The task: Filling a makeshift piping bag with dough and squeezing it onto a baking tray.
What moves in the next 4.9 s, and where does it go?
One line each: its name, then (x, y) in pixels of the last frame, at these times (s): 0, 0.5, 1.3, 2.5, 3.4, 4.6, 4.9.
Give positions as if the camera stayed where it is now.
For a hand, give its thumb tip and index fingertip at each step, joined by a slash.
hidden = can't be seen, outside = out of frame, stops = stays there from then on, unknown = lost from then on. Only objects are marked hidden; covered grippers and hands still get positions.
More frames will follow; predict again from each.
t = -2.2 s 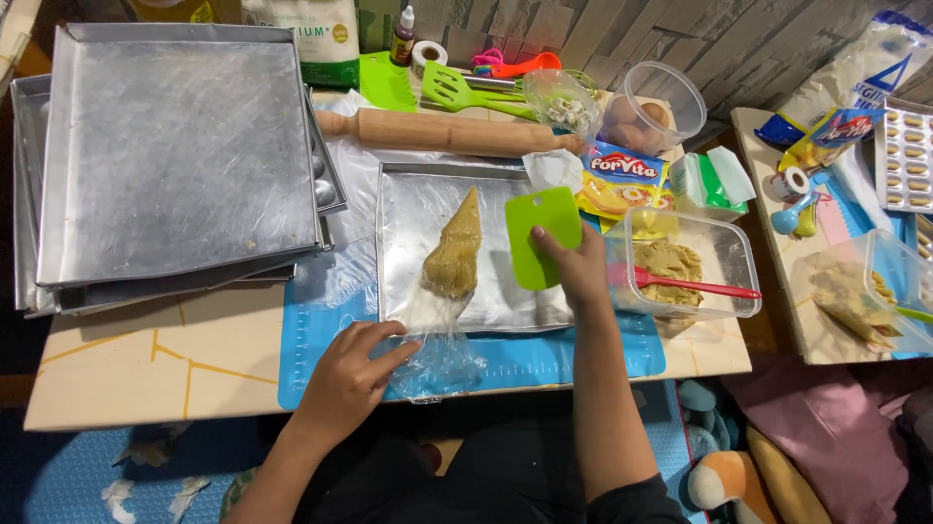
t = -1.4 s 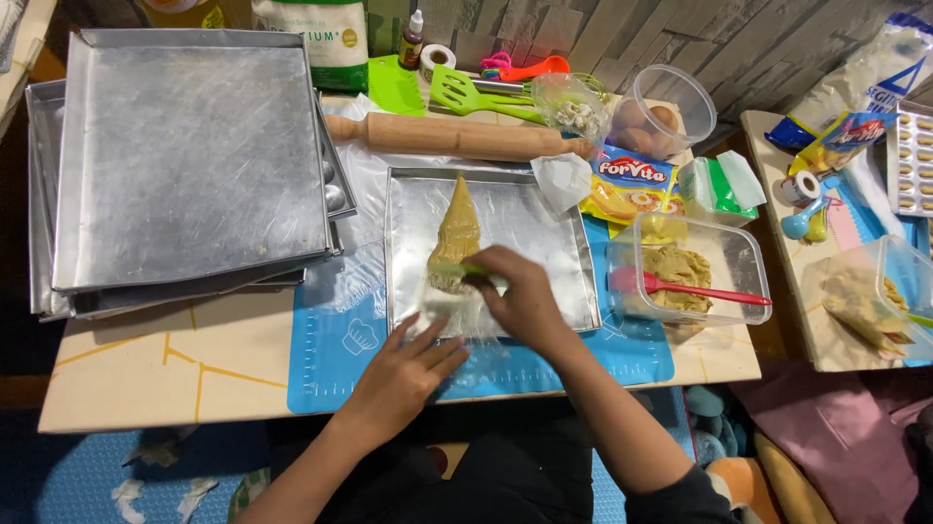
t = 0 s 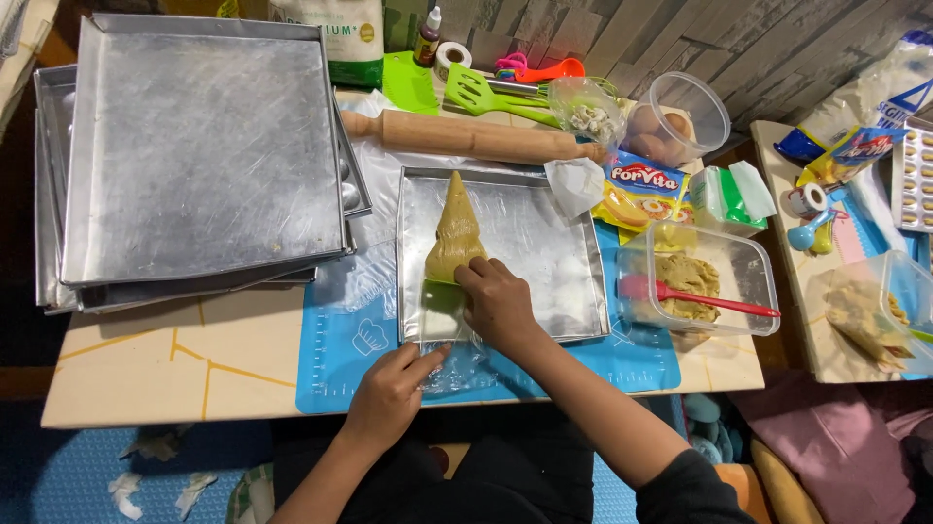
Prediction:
clear piping bag of dough: (456, 240) (453, 237) (452, 252) (457, 241) (467, 233) (435, 194) (437, 196)
green plastic dough scraper: (445, 288) (429, 287) (459, 297) (439, 288) (536, 253) (567, 253) (567, 253)
left hand: (406, 372)/(445, 346) (425, 376)/(446, 366) (490, 359)/(486, 369) (455, 370)/(481, 363) (492, 271)/(443, 224) (483, 198)/(450, 160) (493, 201)/(477, 182)
right hand: (480, 293)/(468, 287) (457, 286)/(450, 278) (501, 293)/(482, 292) (460, 289)/(459, 284) (523, 273)/(526, 240) (490, 232)/(479, 235) (489, 237)/(482, 242)

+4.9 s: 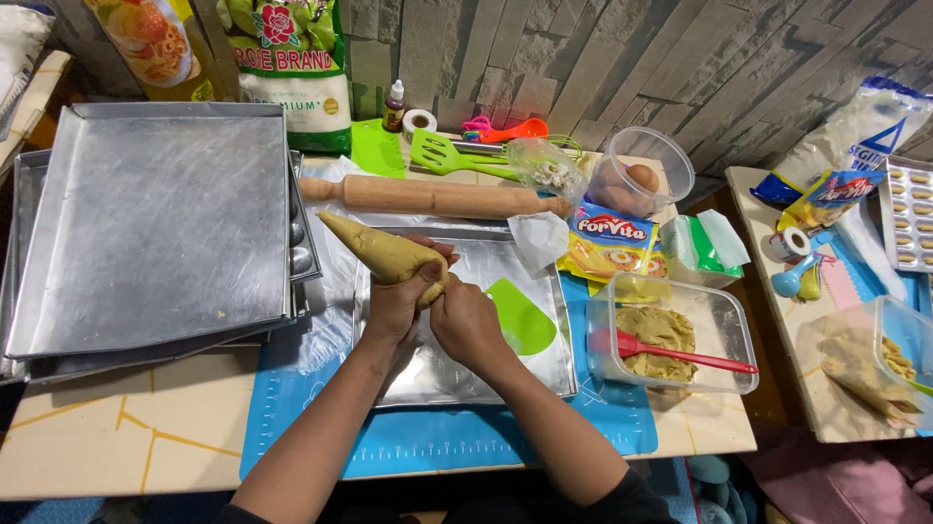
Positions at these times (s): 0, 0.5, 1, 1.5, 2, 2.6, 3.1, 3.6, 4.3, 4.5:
clear piping bag of dough: (391, 258) (377, 254) (396, 249) (417, 244) (430, 259) (425, 256) (416, 265) (408, 290) (370, 280) (375, 283)
green plastic dough scraper: (520, 317) (520, 317) (520, 317) (520, 317) (520, 317) (499, 308) (506, 307) (464, 171) (477, 178) (477, 178)
small metal baking tray: (465, 320) (465, 320) (465, 320) (465, 320) (465, 320) (465, 320) (465, 320) (465, 320) (435, 351) (431, 347)
left hand: (444, 262)/(430, 243) (388, 233)/(411, 235) (402, 249)/(423, 221) (436, 247)/(459, 244) (454, 271)/(470, 278) (441, 275)/(452, 293) (425, 288)/(421, 325) (411, 337)/(404, 365) (379, 320)/(362, 359) (382, 325)/(366, 362)
right hand: (445, 296)/(441, 300) (427, 304)/(425, 303) (432, 277)/(422, 296) (440, 282)/(449, 294) (459, 312)/(464, 316) (515, 297)/(517, 287) (513, 303)/(522, 291) (490, 230)/(512, 202) (505, 409)/(505, 399) (515, 313)/(523, 284)

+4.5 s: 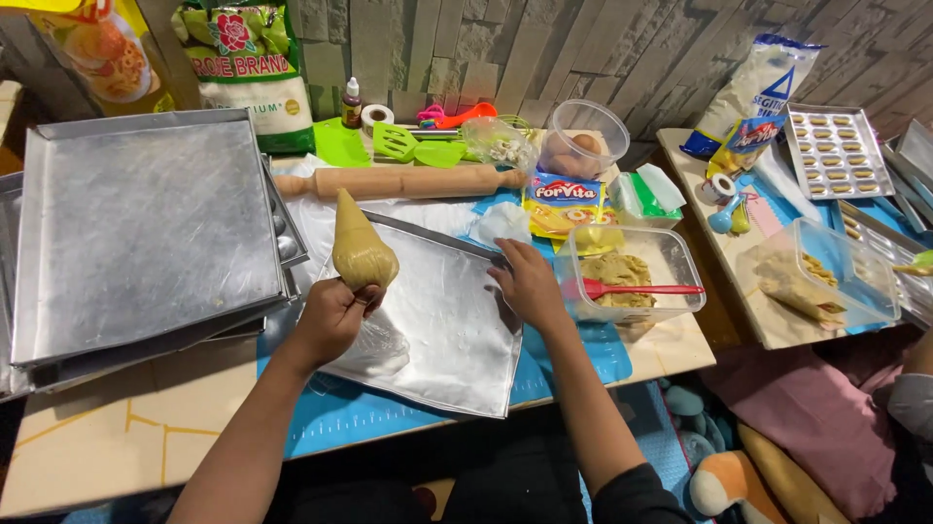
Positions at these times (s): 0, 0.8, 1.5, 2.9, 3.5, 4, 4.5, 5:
clear piping bag of dough: (362, 252) (369, 259) (333, 317) (344, 276) stops
small metal baking tray: (420, 314) (472, 341) (466, 336) stops
crumpled white tissue: (503, 223) (503, 223) (503, 223) (495, 280) (458, 334) (500, 231) (501, 286) (487, 364)
left hand: (374, 286)/(364, 323) (393, 293)/(385, 311) (313, 375)/(325, 378) (469, 459)/(446, 392) (468, 450)/(426, 367) (469, 450)/(421, 368) (471, 446)/(412, 355) (467, 445)/(401, 349)
right hand: (492, 270)/(495, 242) (569, 351)/(561, 320) (564, 348)/(560, 322) (497, 283)/(493, 280) (467, 356)/(452, 318) (517, 245)/(493, 229) (523, 275)/(501, 263) (493, 361)/(486, 363)

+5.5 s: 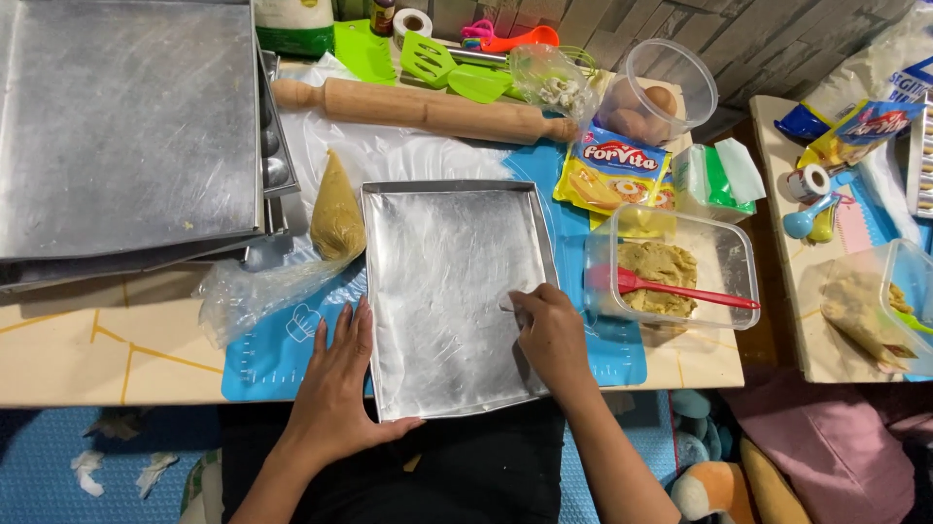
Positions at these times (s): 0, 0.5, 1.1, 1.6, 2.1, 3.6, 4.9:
crumpled white tissue: (510, 303) (395, 373) (377, 190) (384, 222) (469, 386) (482, 345) (562, 153)
left hand: (421, 423)/(365, 308) (408, 421)/(360, 311) (422, 423)/(357, 308) (423, 419)/(357, 304) (420, 421)/(356, 306) (419, 417)/(366, 322) (327, 230)/(322, 188)
right hand: (533, 315)/(515, 292) (408, 378)/(397, 374) (369, 190)/(367, 187) (385, 237)/(364, 225) (482, 398)/(454, 395) (501, 370)/(474, 355) (549, 261)/(535, 231)

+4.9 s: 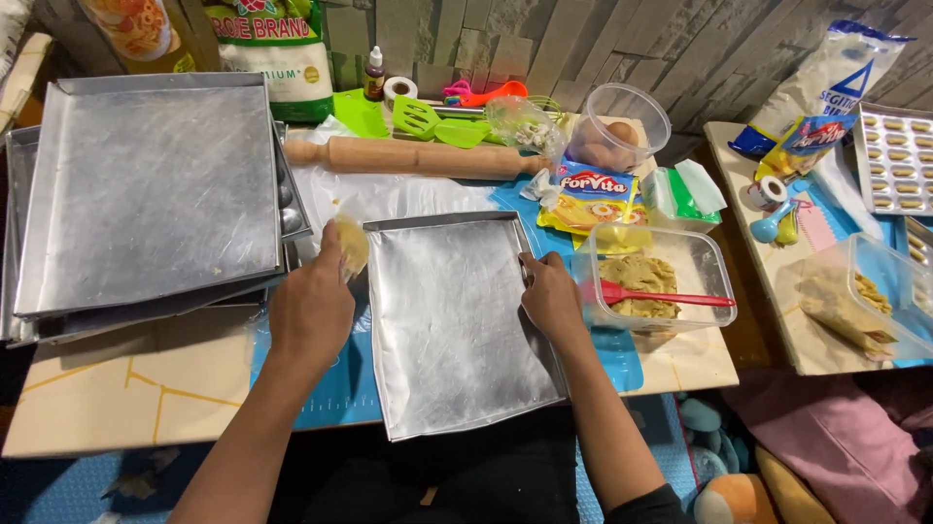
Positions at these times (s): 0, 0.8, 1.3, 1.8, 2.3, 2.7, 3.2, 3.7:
clear piping bag of dough: (347, 247) (466, 351) (422, 304) (336, 303) (330, 291) (335, 293) (343, 282) (348, 282)
left hand: (337, 267)/(330, 231) (444, 418)/(482, 398) (445, 354)/(426, 271) (315, 354)/(364, 299) (309, 326)/(344, 292) (320, 330)/(349, 294) (337, 324)/(367, 281) (338, 323)/(371, 282)
right hand: (538, 283)/(522, 257) (471, 317)/(437, 297) (431, 290)/(426, 257) (363, 208)/(354, 188) (336, 205)/(321, 193) (371, 191)/(360, 175) (530, 123)/(528, 99) (544, 120)/(533, 89)

